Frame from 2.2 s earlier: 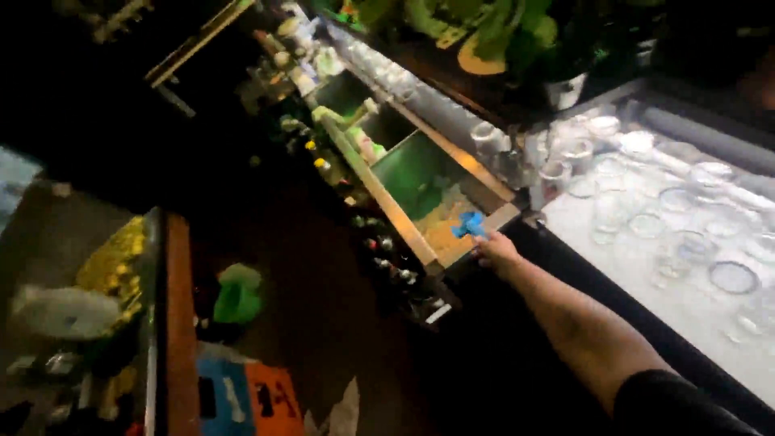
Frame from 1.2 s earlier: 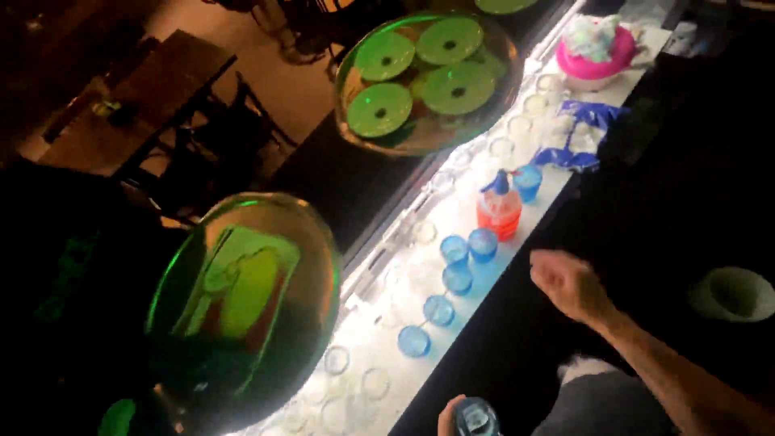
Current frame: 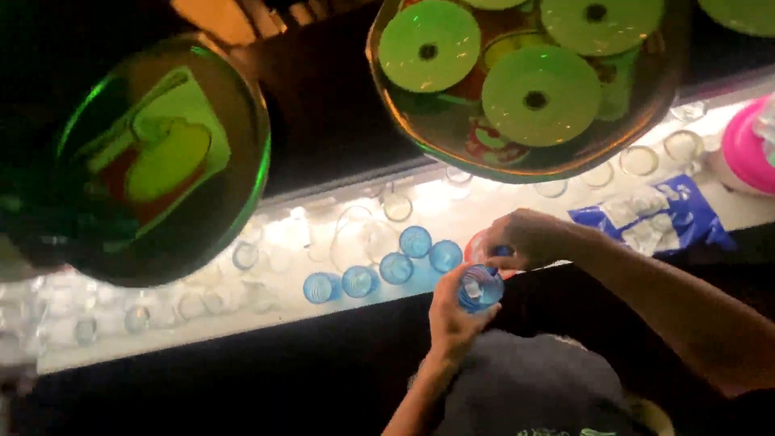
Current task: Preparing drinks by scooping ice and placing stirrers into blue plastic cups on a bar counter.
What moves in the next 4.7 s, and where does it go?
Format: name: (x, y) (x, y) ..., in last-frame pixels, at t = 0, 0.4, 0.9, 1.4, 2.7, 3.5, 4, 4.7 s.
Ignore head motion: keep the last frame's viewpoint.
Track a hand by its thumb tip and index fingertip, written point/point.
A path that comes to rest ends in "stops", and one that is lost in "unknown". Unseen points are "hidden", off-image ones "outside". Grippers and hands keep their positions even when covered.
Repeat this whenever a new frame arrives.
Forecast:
blue ribbed plastic cup: (478, 288) (495, 286) (493, 288) (494, 289) (493, 290) stops
left hand: (498, 309)/(468, 265) (525, 302)/(478, 266) (519, 301)/(474, 267) (519, 304)/(475, 271) (520, 308)/(474, 270) (520, 307)/(474, 270) (520, 310)/(475, 269) (515, 314)/(475, 268)
right hand: (487, 266)/(494, 265) (489, 260)/(507, 262) stops

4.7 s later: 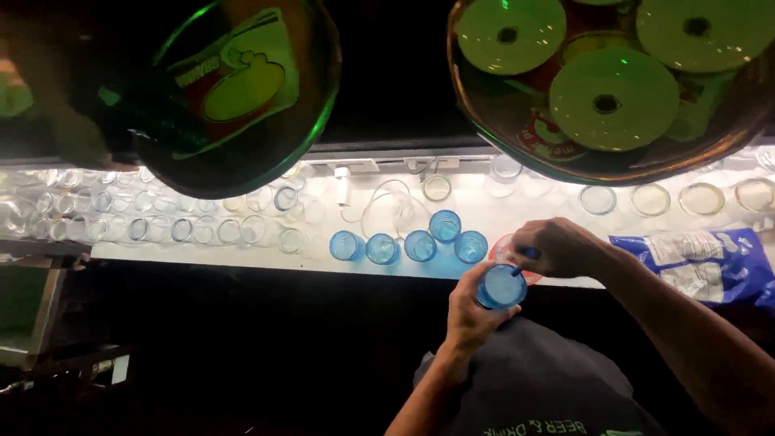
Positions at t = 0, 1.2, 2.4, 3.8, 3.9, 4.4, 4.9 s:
blue ribbed plastic cup: (501, 287) (205, 55) hidden hidden hidden hidden hidden
blue ribbed plastic cup: (470, 247) (470, 247) (495, 284) (504, 274) stops
left hand: (521, 313)/(494, 261) (240, 59)/(177, 41) (505, 311)/(492, 265) (520, 296)/(497, 252) stops
right hand: (512, 258)/(529, 262) (509, 269)/(524, 237) (518, 269)/(535, 233) stops

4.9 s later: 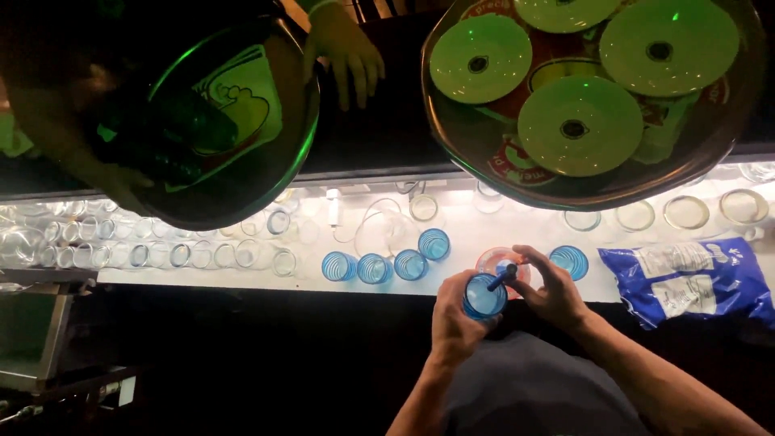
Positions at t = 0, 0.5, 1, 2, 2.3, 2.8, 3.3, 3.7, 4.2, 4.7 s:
blue ribbed plastic cup: (484, 296) (483, 296) (484, 297) (482, 297) (482, 296) (482, 297) (442, 302) (263, 176) (229, 84) hidden
left hand: (500, 319)/(479, 274) (501, 319)/(479, 273) (501, 317)/(479, 273) (500, 319)/(477, 274) (500, 318)/(478, 274) (498, 319)/(478, 275) (462, 327)/(431, 282) (288, 190)/(231, 148) (265, 90)/(193, 72) (447, 263)/(411, 233)
right hand: (510, 284)/(519, 250) (509, 285)/(519, 250) (509, 285)/(519, 251) (508, 285)/(520, 251) (509, 285)/(518, 251) (508, 284)/(519, 250) (509, 285)/(531, 240) (508, 286)/(528, 243) (509, 281)/(530, 243) (501, 287)/(523, 245)

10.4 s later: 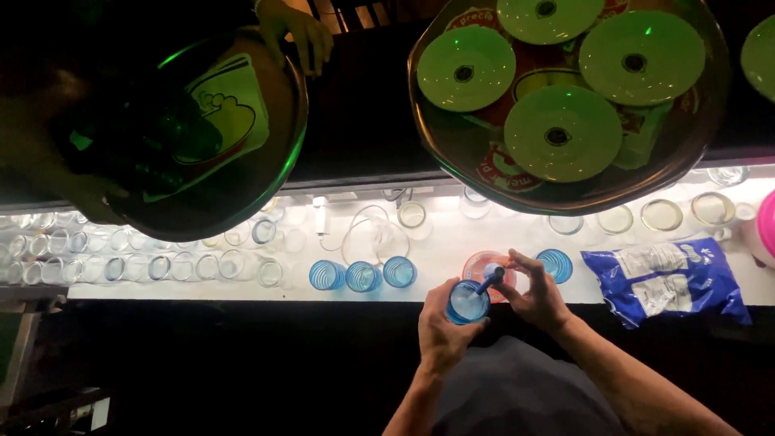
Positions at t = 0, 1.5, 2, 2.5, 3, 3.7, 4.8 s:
blue ribbed plastic cup: (467, 302) (465, 302) (396, 286) (214, 77) hidden hidden hidden
blue ribbed plastic cup: (398, 271) (398, 271) (398, 271) (398, 271) (398, 271) (419, 295) (470, 304)
left hand: (487, 322)/(459, 280) (483, 323)/(460, 281) (416, 310)/(384, 264) (248, 93)/(191, 57) (233, 55)/(146, 13) (438, 313)/(419, 272) (487, 319)/(478, 274)
right hand: (496, 289)/(514, 256) (495, 289)/(511, 254) (498, 289)/(519, 246) (500, 289)/(516, 243) (500, 287)/(519, 247) (491, 283)/(505, 247) (488, 281)/(494, 250)

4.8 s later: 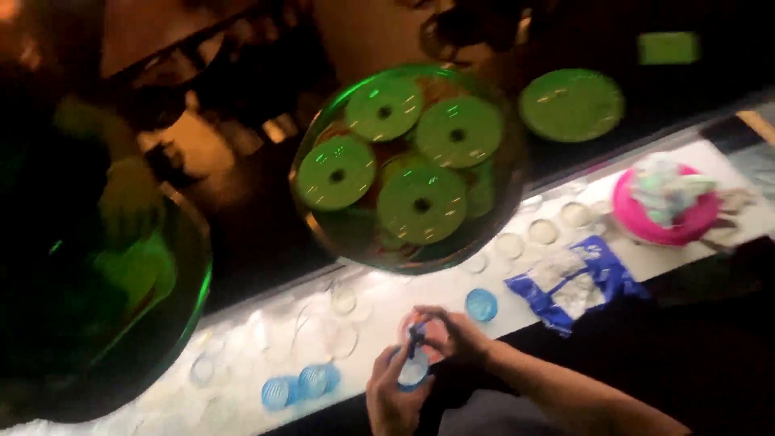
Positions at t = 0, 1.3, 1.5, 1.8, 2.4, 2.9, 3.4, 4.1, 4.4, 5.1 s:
blue ribbed plastic cup: (411, 369) (408, 368) (407, 368) (407, 369) (400, 373) (404, 373) (399, 372) (398, 378) stops
left hand: (430, 377)/(408, 337) (428, 380)/(406, 341) (430, 381)/(406, 341) (430, 381)/(406, 343) (423, 386)/(380, 337) (425, 387)/(385, 337) (419, 386)/(379, 339) (425, 392)/(380, 344) stops

